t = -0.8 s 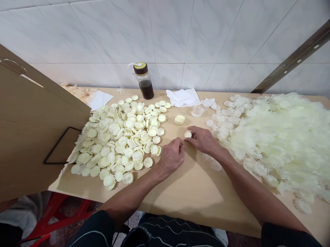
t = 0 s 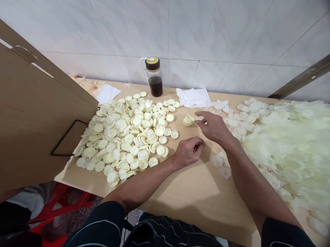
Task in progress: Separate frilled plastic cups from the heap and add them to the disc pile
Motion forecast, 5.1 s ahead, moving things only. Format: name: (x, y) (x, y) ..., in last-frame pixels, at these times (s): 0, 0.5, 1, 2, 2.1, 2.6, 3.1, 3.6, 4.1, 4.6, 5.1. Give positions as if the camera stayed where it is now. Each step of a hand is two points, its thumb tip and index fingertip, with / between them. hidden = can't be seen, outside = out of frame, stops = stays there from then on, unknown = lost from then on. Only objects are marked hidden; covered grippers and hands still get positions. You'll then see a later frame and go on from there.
stack of yellow frilled cups: (189, 120) (187, 122) (188, 122) (201, 118) (203, 125) (203, 141) (208, 145) (212, 141) (209, 141) (210, 149) (206, 142)
left hand: (202, 146)/(204, 146) (203, 146)/(203, 147) (201, 144)/(201, 145) (198, 133)/(198, 134) (196, 132)/(197, 133) (207, 138)/(201, 139) (211, 143)/(203, 142) (213, 144)/(204, 142) (211, 142)/(204, 142) (214, 146)/(204, 148) (211, 143)/(202, 141)
right hand: (197, 120)/(194, 114) (194, 123)/(186, 117) (190, 124)/(188, 118) (203, 122)/(201, 112) (206, 129)/(202, 119) (206, 141)/(204, 137) (209, 142)/(207, 147) (214, 139)/(210, 141) (209, 143)/(206, 141) (210, 145)/(210, 147) (209, 143)/(207, 140)

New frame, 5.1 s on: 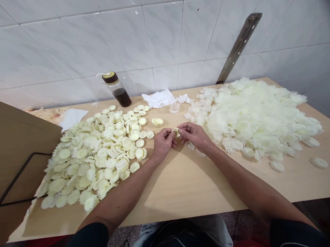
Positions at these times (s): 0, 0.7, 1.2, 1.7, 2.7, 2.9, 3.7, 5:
stack of yellow frilled cups: (176, 132) (182, 134) (179, 136) (179, 134) (181, 135) (180, 132) (182, 140) (179, 132)
left hand: (179, 130)/(175, 133) (182, 132)/(178, 133) (179, 131)/(176, 137) (177, 129)/(175, 136) (183, 133)/(179, 137) (179, 130)/(176, 135) (181, 135)/(180, 139) (177, 129)/(176, 136)
right hand: (177, 130)/(178, 130) (179, 127)/(183, 132) (179, 131)/(181, 134) (180, 128)/(181, 132) (180, 130)/(184, 136) (181, 126)/(184, 133) (179, 139)/(183, 138) (176, 130)/(180, 135)

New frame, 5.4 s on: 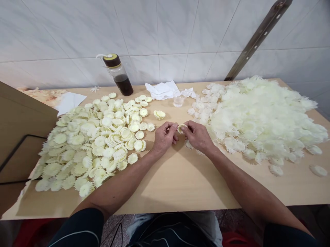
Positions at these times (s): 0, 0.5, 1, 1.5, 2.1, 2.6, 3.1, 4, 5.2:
left hand: (180, 123)/(177, 129) (181, 124)/(178, 130) (182, 124)/(178, 130) (184, 126)/(184, 129) (179, 121)/(181, 127) (181, 125)/(182, 128) (183, 126)/(183, 130) (186, 130)/(183, 129) (181, 125)/(178, 126)
right hand: (181, 126)/(183, 132) (179, 128)/(182, 131) (183, 124)/(187, 133) (181, 127)/(184, 129) (181, 127)/(178, 124) (183, 125)/(181, 126) (186, 123)/(185, 127) (185, 123)/(185, 128) (213, 109)/(214, 109)

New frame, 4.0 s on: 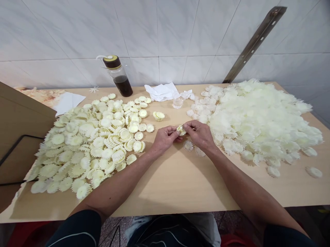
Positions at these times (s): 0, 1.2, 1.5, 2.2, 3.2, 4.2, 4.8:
right hand: (184, 125)/(184, 129) (212, 111)/(213, 111) (209, 114)/(208, 110) (182, 127)/(180, 127) (185, 126)/(183, 129) (186, 126)/(185, 130) (204, 111)/(205, 116)

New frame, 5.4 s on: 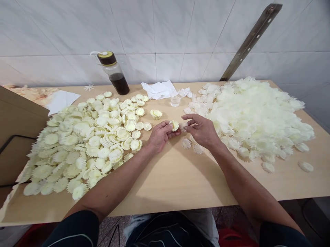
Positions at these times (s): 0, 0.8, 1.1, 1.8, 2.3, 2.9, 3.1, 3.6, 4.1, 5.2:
stack of yellow frilled cups: (174, 126) (173, 125) (175, 126) (177, 128) (179, 128) (179, 129) (180, 129) (170, 134) (169, 135) hidden
thin translucent frilled cup: (183, 126) (183, 126) (191, 123) hidden hidden hidden hidden hidden hidden hidden
thin translucent frilled cup: hidden hidden hidden hidden hidden (182, 124) (192, 122) (185, 122) (180, 127) (181, 130)
left hand: (177, 124)/(173, 126) (176, 123)/(173, 125) (178, 125)/(177, 126) (180, 127)/(181, 127) (181, 128)/(182, 128) (183, 130)/(180, 129) (183, 130)/(180, 129) (175, 121)/(174, 131) (183, 126)/(179, 131) (178, 122)/(177, 128)
right hand: (185, 127)/(182, 119) (184, 127)/(183, 122) (192, 122)/(188, 120) (179, 127)/(177, 125) (180, 126)/(179, 127) (184, 123)/(184, 126) (197, 113)/(195, 117) (187, 122)/(184, 122) (183, 127)/(180, 123) (180, 123)/(189, 134)

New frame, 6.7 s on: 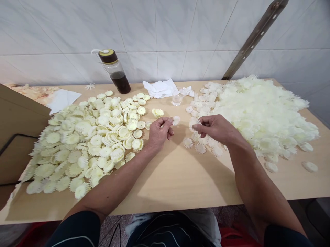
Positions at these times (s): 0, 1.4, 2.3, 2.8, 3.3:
thin translucent frilled cup: (194, 125) (194, 121) (184, 131) (185, 128) (185, 133)
left hand: (175, 117)/(173, 123) (196, 145)/(196, 141) (184, 125)/(179, 126) (185, 126)/(184, 127) (174, 119)/(173, 125)
right hand: (190, 128)/(199, 133) (190, 118)/(193, 126) (182, 128)/(189, 135) (182, 124)/(188, 133) (183, 133)/(186, 137)

